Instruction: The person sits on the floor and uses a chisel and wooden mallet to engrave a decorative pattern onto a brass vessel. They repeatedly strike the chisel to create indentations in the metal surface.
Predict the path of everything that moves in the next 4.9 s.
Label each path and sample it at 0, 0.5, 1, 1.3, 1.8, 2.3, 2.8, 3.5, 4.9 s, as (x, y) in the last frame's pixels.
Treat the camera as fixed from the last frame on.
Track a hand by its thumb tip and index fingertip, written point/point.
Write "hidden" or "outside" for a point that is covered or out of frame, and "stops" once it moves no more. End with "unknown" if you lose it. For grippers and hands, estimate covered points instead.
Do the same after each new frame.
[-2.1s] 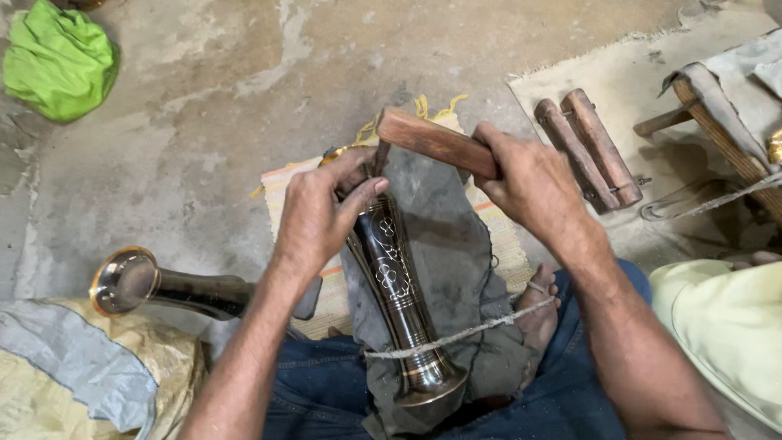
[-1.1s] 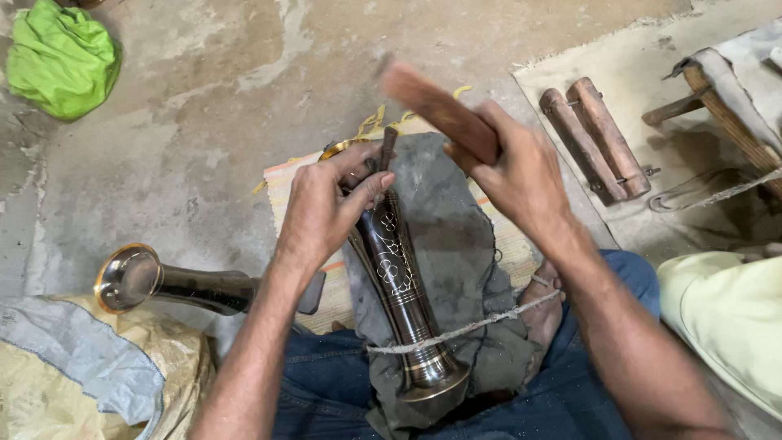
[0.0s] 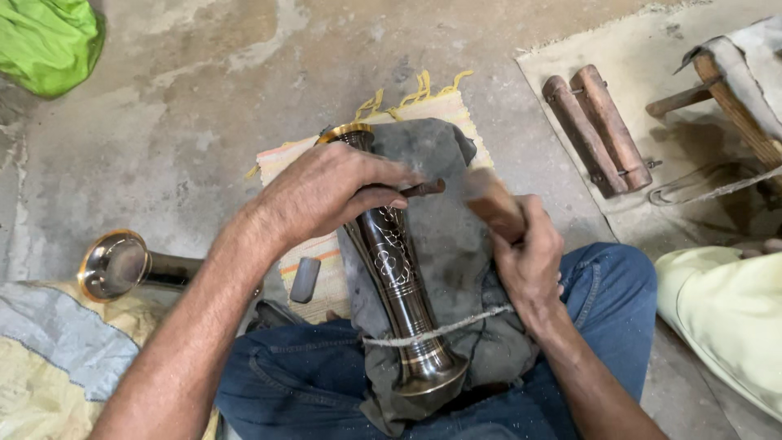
wooden mallet stick: (503, 215) (500, 135) (402, 82) (391, 74) (440, 105) (508, 195) (520, 182) (421, 104) (483, 197)
small metal chisel: (413, 191) (371, 172) (329, 170) (316, 181) (361, 160) (401, 193) (394, 195) (338, 185) (389, 196)
left hand: (401, 211)/(418, 186) (376, 194)/(369, 156) (346, 185)/(329, 159) (335, 187)/(315, 172) (369, 183)/(360, 150) (392, 215)/(407, 186) (383, 215)/(395, 185) (347, 192)/(330, 165) (381, 218)/(392, 185)
right hand: (500, 220)/(513, 208) (479, 161)/(507, 148) (432, 101)/(424, 76) (401, 74)/(383, 63) (427, 135)/(439, 107) (490, 202)/(511, 204) (491, 185)/(516, 173) (421, 107)/(413, 89) (495, 208)/(503, 193)

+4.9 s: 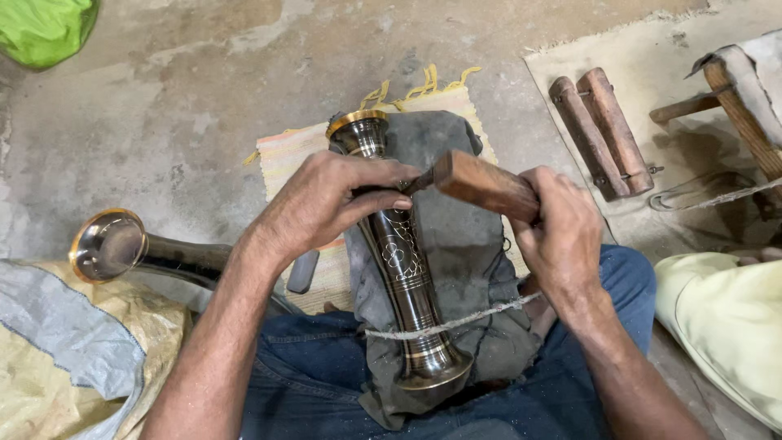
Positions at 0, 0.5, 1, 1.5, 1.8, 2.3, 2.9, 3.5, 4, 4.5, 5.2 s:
wooden mallet stick: (503, 193) (450, 101) (386, 82) (367, 79) (468, 108) (502, 179) (444, 100) (368, 86) (490, 122) (506, 184) (403, 102)
small metal chisel: (412, 186) (374, 160) (336, 183) (342, 179) (373, 168) (409, 185) (360, 174) (345, 186) (398, 161) (418, 193) (344, 192)
left hand: (402, 209)/(415, 175) (379, 183)/(371, 147) (356, 191)/(339, 172) (362, 188)/(341, 168) (384, 182)/(368, 151) (405, 211)/(412, 176) (373, 188)/(360, 163) (365, 198)/(342, 177) (401, 192)/(388, 156) (413, 210)/(420, 174) (365, 206)/(346, 188)
right hand: (514, 205)/(526, 189) (473, 135)/(473, 97) (403, 85)/(384, 67) (365, 81)/(359, 59) (481, 118)/(477, 89) (518, 182)/(527, 173) (462, 110)/(449, 83) (378, 79)/(357, 58) (497, 147)/(507, 134) (524, 197)/(532, 176) (424, 102)/(399, 85)

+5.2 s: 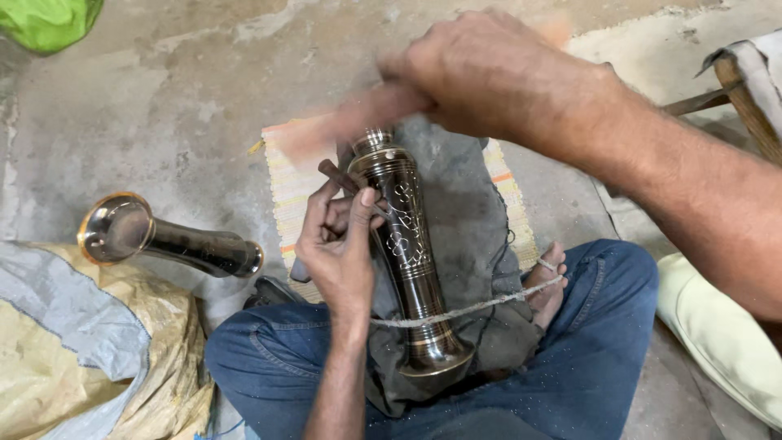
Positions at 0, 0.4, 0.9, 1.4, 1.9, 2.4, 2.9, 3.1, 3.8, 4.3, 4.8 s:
wooden mallet stick: (409, 95) (380, 97) (487, 139) (548, 181) (480, 135) (457, 112) (384, 104) (402, 114) (501, 143) (535, 165) (464, 119)
small metal chisel: (348, 185) (354, 191) (407, 178) (442, 187) (395, 192) (374, 187) (346, 208) (356, 206) (427, 170) (437, 183) (375, 197)
left hand: (368, 199)/(349, 180) (378, 200)/(354, 181) (411, 193)/(394, 155) (429, 215)/(442, 183) (396, 210)/(385, 179) (385, 200)/(373, 172) (367, 214)/(348, 204) (379, 210)/(354, 195) (425, 202)/(420, 169) (430, 210)/(432, 174) (391, 207)/(372, 184)
right hand: (430, 96)/(405, 78) (396, 86)/(377, 73) (507, 153)/(503, 118) (516, 202)/(541, 176) (493, 132)/(501, 127) (463, 108)/(454, 90) (413, 93)/(393, 80) (414, 97)/(395, 85) (506, 168)/(513, 159) (526, 185)/(550, 170) (472, 112)/(461, 95)

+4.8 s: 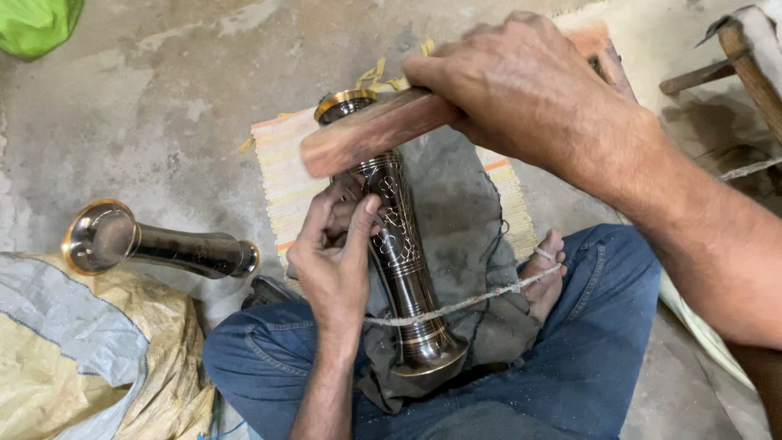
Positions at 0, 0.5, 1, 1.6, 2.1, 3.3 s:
wooden mallet stick: (440, 105) (392, 110) (448, 101) (507, 196) (515, 132) (431, 107)
small metal chisel: (354, 192) (336, 203) (365, 182) (433, 182) (415, 173) (372, 199)
left hand: (371, 201)/(350, 178) (362, 209)/(336, 201) (385, 195)/(363, 168) (427, 205)/(429, 169) (413, 202)/(406, 169) (386, 209)/(360, 190)
right hand: (449, 96)/(435, 78) (410, 94)/(394, 78) (470, 107)/(465, 72) (506, 213)/(522, 194) (502, 175)/(516, 148) (451, 120)/(450, 81)

